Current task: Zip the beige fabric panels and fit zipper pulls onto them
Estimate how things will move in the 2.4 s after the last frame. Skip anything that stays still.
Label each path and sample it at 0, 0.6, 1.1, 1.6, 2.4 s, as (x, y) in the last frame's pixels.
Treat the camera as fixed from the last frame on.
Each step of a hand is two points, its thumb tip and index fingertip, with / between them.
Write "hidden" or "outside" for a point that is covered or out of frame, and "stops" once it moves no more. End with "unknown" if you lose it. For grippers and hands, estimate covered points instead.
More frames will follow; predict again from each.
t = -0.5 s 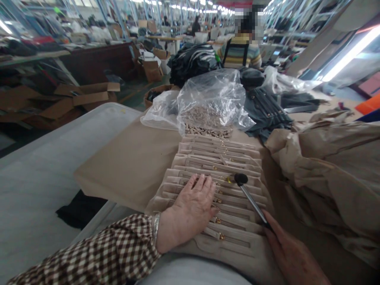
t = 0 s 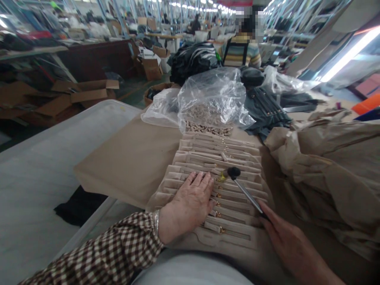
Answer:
mallet with black and yellow head: (249, 197) (268, 209) (249, 222) (261, 223) (249, 232)
left hand: (216, 200)/(214, 180) (215, 200)/(213, 180) (213, 198)/(214, 179) (213, 194)/(213, 176) (221, 235)/(217, 197)
right hand: (265, 220)/(257, 201) (271, 241)/(263, 214) (270, 254)/(258, 231) (275, 256)/(264, 230) (272, 266)/(258, 239)

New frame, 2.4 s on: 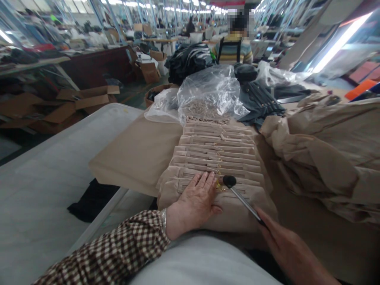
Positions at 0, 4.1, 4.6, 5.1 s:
mallet with black and yellow head: (246, 205) (297, 196) stops
fanned stack of beige zipper panels: (216, 168) (140, 132) stops
beige fabric panel with zipper: hidden (345, 136) outside (335, 143)
right hand: (266, 229)/(254, 209) outside/(357, 146) outside (373, 54)/(352, 52)

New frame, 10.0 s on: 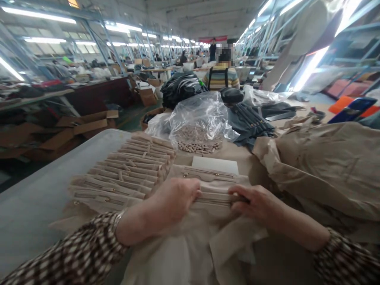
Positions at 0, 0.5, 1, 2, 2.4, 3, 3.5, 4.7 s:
beige fabric panel with zipper: (199, 234) (205, 205) (211, 209) (211, 204) (212, 207) (209, 195) (204, 181) hidden
beige fabric panel with zipper: hidden hidden hidden (329, 160) (337, 160) (275, 250) (208, 242) (207, 207)
left hand: (198, 191)/(193, 199) (198, 172)/(194, 174) (213, 186)/(215, 184) (212, 206)/(213, 181) (212, 203)/(213, 180) (257, 192)/(262, 182) (198, 188)/(188, 196) (210, 213)/(216, 187)
right hand: (231, 204)/(226, 196) (225, 177)/(229, 179) (228, 180)/(223, 182) (302, 173)/(312, 172) (343, 162)/(340, 167) (293, 195)/(279, 203) (240, 208)/(243, 212) (258, 281)/(238, 241)

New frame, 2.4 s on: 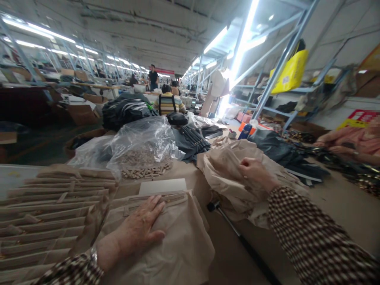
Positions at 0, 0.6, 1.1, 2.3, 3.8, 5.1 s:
beige fabric panel with zipper: (163, 236) (155, 224) (145, 211) hidden hidden hidden
beige fabric panel with zipper: (235, 166) (183, 259) outside (158, 238) (171, 254) hidden
left hand: (162, 232)/(164, 204) (178, 209)/(183, 199) (138, 222)/(125, 238) (162, 245)/(167, 211) (223, 184)/(223, 176) (159, 227)/(160, 230)
right hand: (241, 165)/(241, 169) (199, 204)/(194, 213) (183, 226)/(187, 229) outside/(186, 264) (250, 139)/(239, 143) unknown

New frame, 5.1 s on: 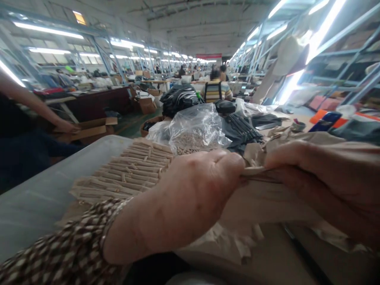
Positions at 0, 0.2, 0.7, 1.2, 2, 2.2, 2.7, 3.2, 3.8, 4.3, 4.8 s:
beige fabric panel with zipper: (261, 198) (213, 230) (201, 219) (203, 209) (208, 206) (207, 207) (191, 200) stops
beige fabric panel with zipper: hidden hidden hidden (304, 159) (303, 162) (307, 160) (312, 166) (240, 200) hidden hidden (282, 207)
left hand: (241, 179)/(236, 184) (202, 189)/(188, 198) (195, 185)/(190, 186) (207, 216)/(213, 199) (210, 227)/(213, 200) (210, 226)/(214, 199) (252, 202)/(251, 193) unknown

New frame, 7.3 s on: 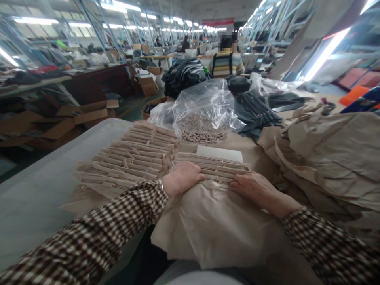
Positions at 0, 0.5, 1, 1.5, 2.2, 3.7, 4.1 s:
beige fabric panel with zipper: (214, 218) (223, 210) (226, 200) (224, 198) (262, 228) hidden hidden
beige fabric panel with zipper: hidden (358, 147) (358, 147) (343, 151) outside hidden (217, 226)
left hand: (206, 177)/(195, 177) (212, 201)/(221, 188) (216, 205)/(222, 185) (214, 202)/(222, 184) (331, 178)/(344, 158) (262, 223)/(261, 232) (201, 178)/(195, 182)
right hand: (232, 182)/(239, 188) (231, 184)/(230, 180) (298, 160)/(288, 161) (374, 160)/(356, 159) outside/(379, 97) unknown

